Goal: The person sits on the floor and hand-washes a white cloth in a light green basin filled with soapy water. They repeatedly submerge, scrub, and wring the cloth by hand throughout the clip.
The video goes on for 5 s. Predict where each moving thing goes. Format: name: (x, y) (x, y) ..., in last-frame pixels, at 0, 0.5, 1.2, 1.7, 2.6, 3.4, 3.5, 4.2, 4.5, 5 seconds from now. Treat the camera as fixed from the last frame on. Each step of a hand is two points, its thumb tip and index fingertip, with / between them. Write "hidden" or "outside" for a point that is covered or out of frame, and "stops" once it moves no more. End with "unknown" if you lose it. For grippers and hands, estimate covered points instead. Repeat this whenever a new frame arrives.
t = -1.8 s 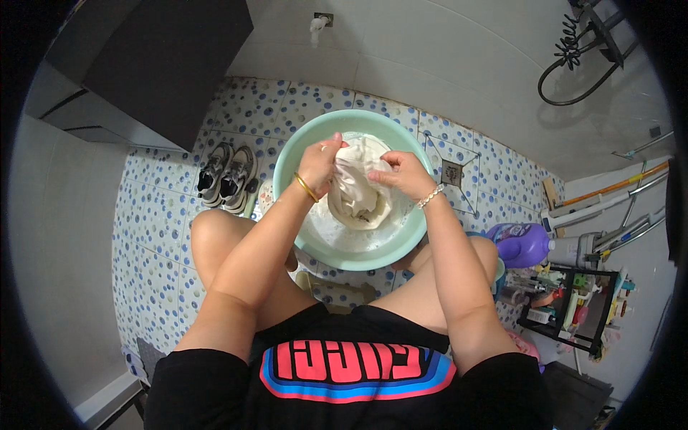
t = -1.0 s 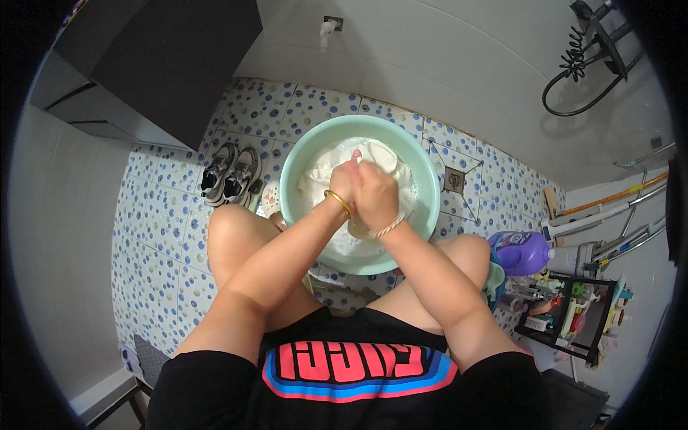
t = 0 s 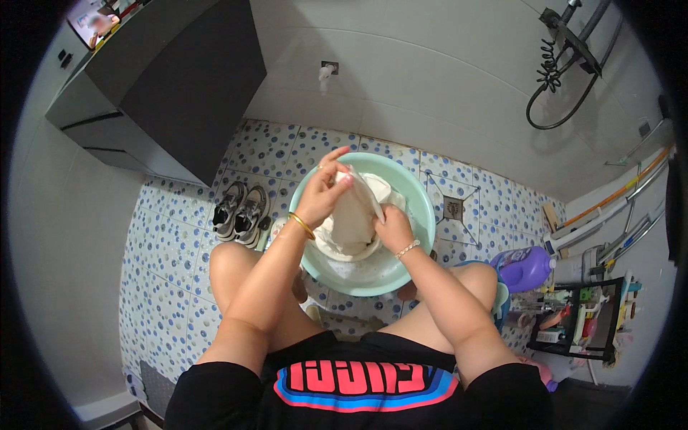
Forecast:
white cloth: (353, 218) (377, 220) (357, 218) (359, 222) (357, 219) (363, 224) (360, 224) (353, 220) (352, 219) (362, 225)
left hand: (351, 177)/(349, 176) (349, 181)/(354, 175) (347, 226)/(341, 223) (349, 200)/(351, 204) (361, 187)/(375, 197) (375, 197)/(373, 196) (365, 184)/(368, 185) (351, 181)/(361, 197) (351, 184)/(361, 197) (375, 201)/(367, 202)
right hand: (372, 225)/(374, 214) (419, 206)/(412, 193) (364, 228)/(372, 220) (374, 200)/(377, 197) (373, 191)/(377, 197) (378, 202)/(385, 196) (382, 212)/(387, 200) (363, 191)/(366, 199) (365, 190)/(367, 198) (382, 174)/(386, 193)

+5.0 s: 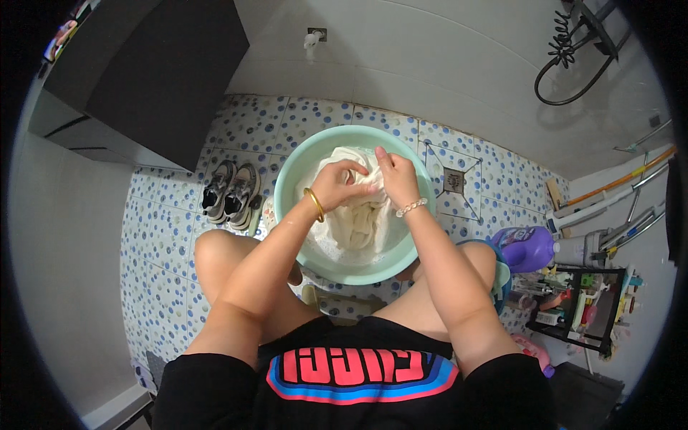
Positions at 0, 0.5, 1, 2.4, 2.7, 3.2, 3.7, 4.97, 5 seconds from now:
white cloth: (354, 207) (344, 205) (355, 196) (357, 211) (349, 207) (344, 197) (340, 200) (352, 207) (353, 207)
left hand: (368, 182)/(359, 182) (319, 156)/(330, 155) (345, 165)/(353, 168) (371, 195)/(361, 180) (337, 149)/(341, 163) (315, 142)/(331, 136) (345, 160)/(359, 172) (341, 172)/(337, 166) (340, 172)/(338, 166)
right hand: (376, 151)/(381, 171) (384, 200)/(383, 187) (339, 198)/(344, 186) (373, 179)/(380, 182) (381, 204)/(387, 191) (384, 177)/(382, 176) (343, 184)/(352, 187) (384, 176)/(385, 172) (383, 173)/(384, 171)

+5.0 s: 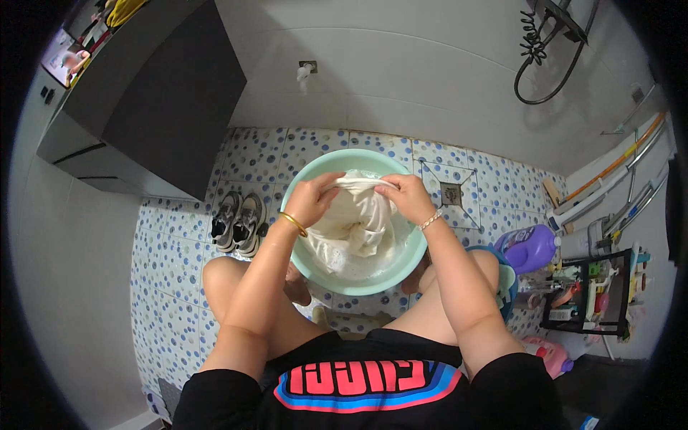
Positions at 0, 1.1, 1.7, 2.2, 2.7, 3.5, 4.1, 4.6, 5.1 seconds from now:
white cloth: (353, 223) (362, 207) (360, 215) (360, 217) (368, 213) (364, 214) (378, 211) (355, 229) (351, 233)
left hand: (339, 191)/(337, 186) (343, 177)/(354, 191) (330, 220)/(320, 212) (317, 178)/(314, 183) (342, 218)/(333, 217) (353, 171)/(347, 153) (336, 199)/(337, 190) (347, 236)/(343, 225) (348, 192)/(345, 195)
right hand: (378, 189)/(379, 187) (345, 194)/(349, 199) (417, 153)/(396, 169) (416, 182)/(419, 174) (442, 172)/(440, 162) (406, 172)/(400, 170) (431, 170)/(416, 168) (384, 218)/(382, 196) (369, 237)/(372, 213)

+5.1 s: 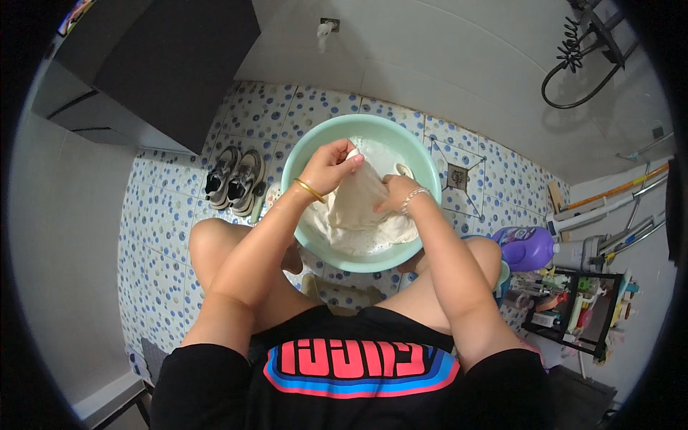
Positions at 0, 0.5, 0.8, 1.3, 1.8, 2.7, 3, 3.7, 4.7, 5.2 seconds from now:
white cloth: (357, 204) (371, 197) (370, 201) (368, 206) (367, 205) (355, 193) (361, 200) (367, 199) (363, 206) (366, 181)
left hand: (362, 160)/(356, 164) (378, 179)/(374, 165) (372, 158)/(371, 163) (354, 188)/(348, 173) (340, 180)/(339, 175) (351, 146)/(363, 161) (361, 142)/(372, 156) (339, 167)/(348, 145) (350, 163)/(358, 165) (348, 142)/(353, 139)
right hand: (374, 211)/(379, 186) (403, 157)/(398, 144) (409, 153)/(387, 154) (403, 192)/(420, 188) (397, 178)/(405, 182) (357, 160)/(360, 170) (389, 135)/(388, 156) (407, 180)/(410, 168) (394, 154)/(390, 162) (407, 142)/(401, 139)

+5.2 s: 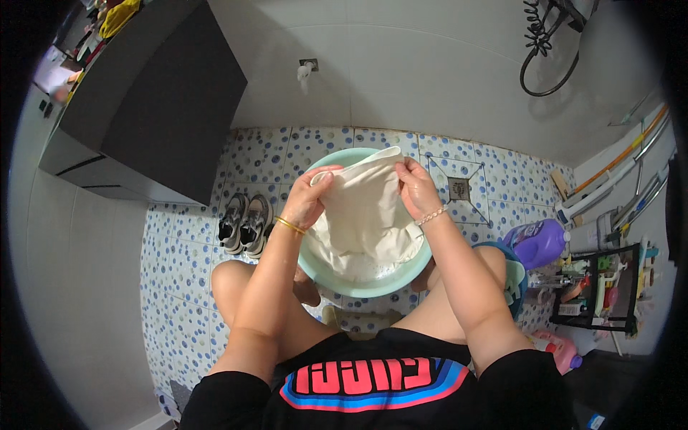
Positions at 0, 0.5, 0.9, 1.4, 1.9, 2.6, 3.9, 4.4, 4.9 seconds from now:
white cloth: (360, 212) (366, 214) (368, 217) (352, 221) (367, 220) (355, 217) (364, 220) (355, 217) (350, 229)
left hand: (336, 179)/(342, 175) (348, 181)/(349, 174) (348, 176)/(354, 176) (352, 180)/(368, 192) (360, 176)/(370, 185) (316, 161)/(327, 157) (350, 196)/(350, 176) (313, 165)/(323, 166) (349, 182)/(362, 187)
right hand: (393, 168)/(387, 166) (409, 158)/(395, 166) (392, 167)/(391, 172) (366, 185)/(369, 189) (378, 152)/(375, 176) (365, 191)/(369, 183) (391, 176)/(387, 184) (381, 194)/(383, 179) (352, 194)/(358, 199)

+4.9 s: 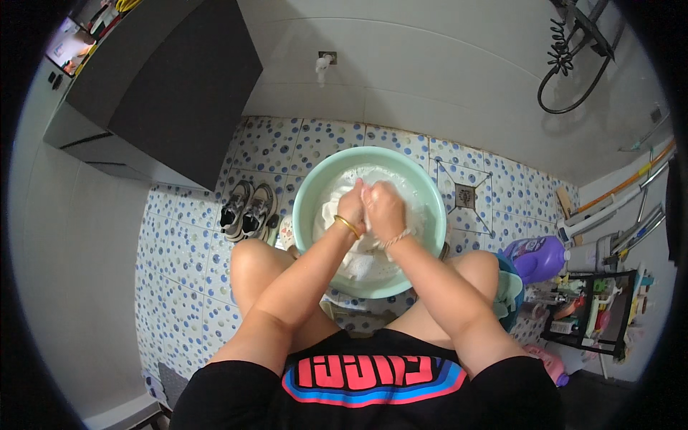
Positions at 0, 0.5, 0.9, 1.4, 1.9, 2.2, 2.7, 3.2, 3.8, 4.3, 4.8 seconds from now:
white cloth: (357, 228) (367, 226) (382, 220) (380, 212) (378, 219) (382, 218) (379, 229) (368, 227) (358, 226) stops
left hand: (360, 181)/(372, 187) (376, 174)/(377, 175) (378, 193)/(386, 192) (348, 157)/(359, 161) (356, 167)/(369, 183) (359, 165)/(364, 165) (364, 213)/(356, 190) (364, 202)/(358, 193) (351, 200)/(352, 204) (358, 184)/(372, 196) (361, 188)/(374, 199)
right hand: (363, 194)/(369, 199) (383, 188)/(376, 187) (416, 186)/(403, 180) (426, 175)/(424, 158) (355, 212)/(364, 215) (409, 168)/(410, 172) (412, 212)/(418, 190) (385, 199)/(396, 190) (363, 204)/(363, 197) (349, 200)/(354, 202) (373, 187)/(377, 199)

